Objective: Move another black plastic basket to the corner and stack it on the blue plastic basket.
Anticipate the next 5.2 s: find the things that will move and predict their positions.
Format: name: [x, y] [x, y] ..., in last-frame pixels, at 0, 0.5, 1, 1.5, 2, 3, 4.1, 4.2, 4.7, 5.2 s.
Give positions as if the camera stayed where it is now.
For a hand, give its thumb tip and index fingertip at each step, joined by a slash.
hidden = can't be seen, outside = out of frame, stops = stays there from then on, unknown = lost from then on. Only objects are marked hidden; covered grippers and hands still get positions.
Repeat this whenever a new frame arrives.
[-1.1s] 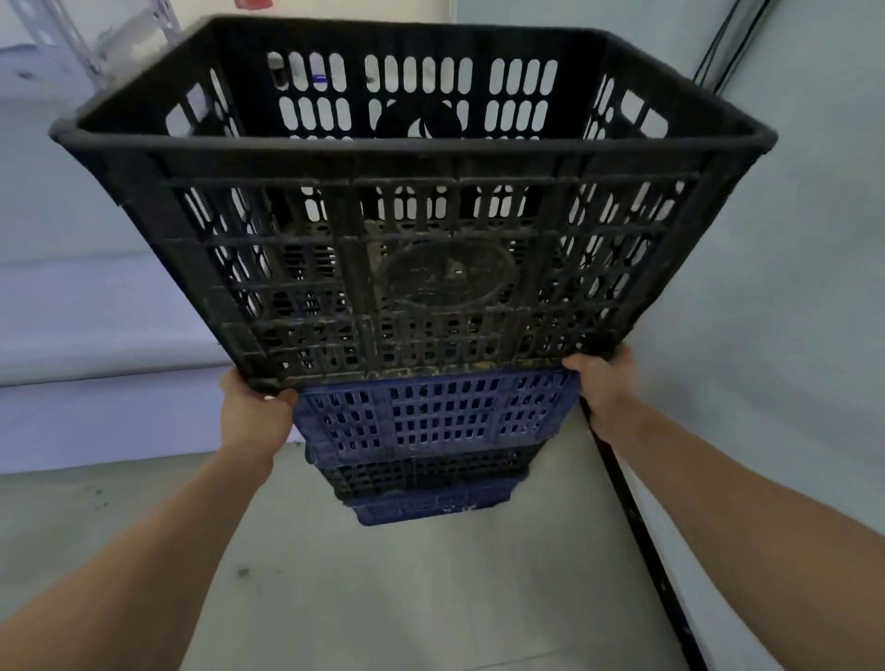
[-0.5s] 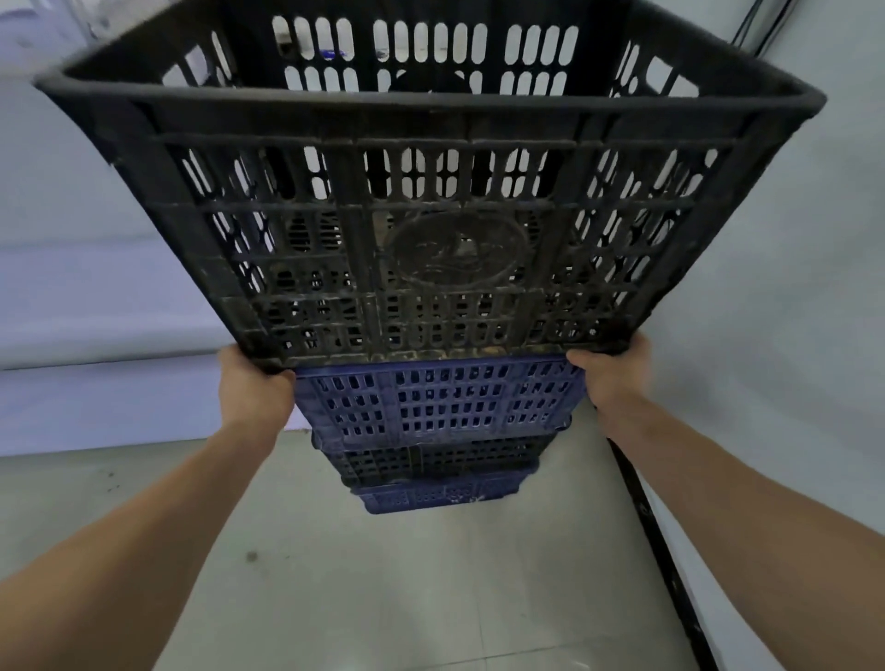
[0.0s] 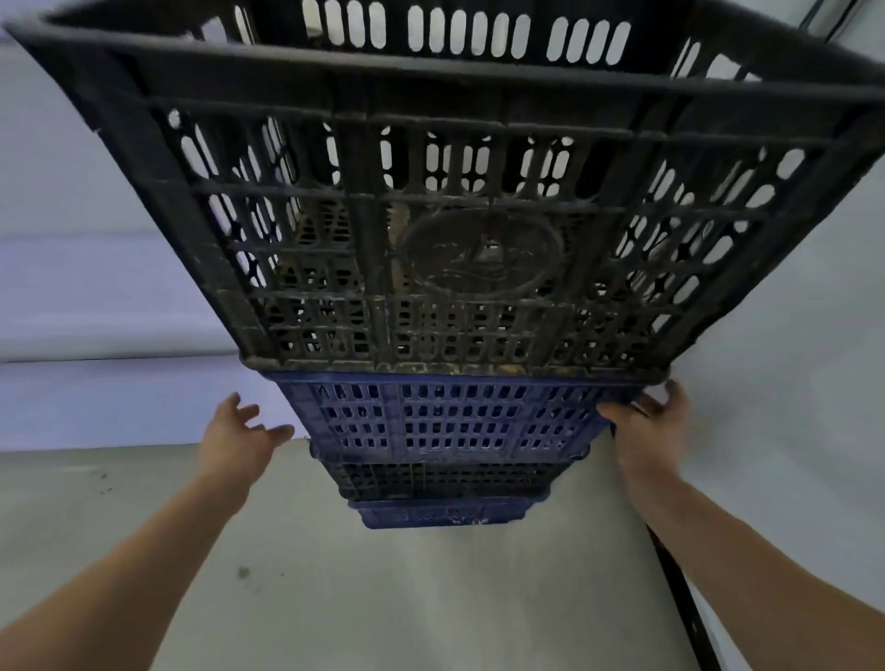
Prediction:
left hand: [290, 424]/[233, 394] [351, 446]/[332, 432] [343, 446]/[325, 436] [324, 455]/[329, 427] [312, 362]/[332, 369] [309, 426]/[323, 424] [319, 447]/[331, 431] [295, 426]/[309, 410] [218, 307]/[235, 310] outside/[82, 103]
right hand: [593, 406]/[644, 379] [559, 436]/[584, 417] [547, 442]/[579, 429] [565, 453]/[568, 427] [609, 378]/[582, 377] [598, 431]/[577, 431] [590, 442]/[576, 438] [605, 426]/[593, 417] [709, 309]/[659, 318] outside

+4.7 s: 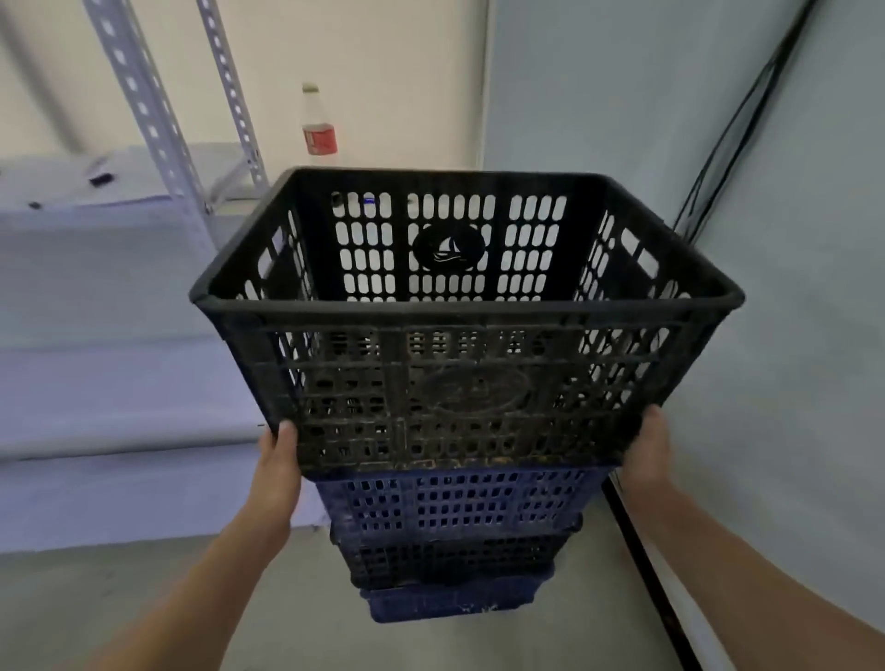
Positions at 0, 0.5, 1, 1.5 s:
left hand: [283, 418]/[288, 416] [166, 285]/[214, 295] [233, 302]/[260, 233] [351, 270]/[348, 293]
right hand: [645, 402]/[615, 407] [782, 291]/[739, 300] [677, 282]/[668, 261] [641, 275]/[632, 331]

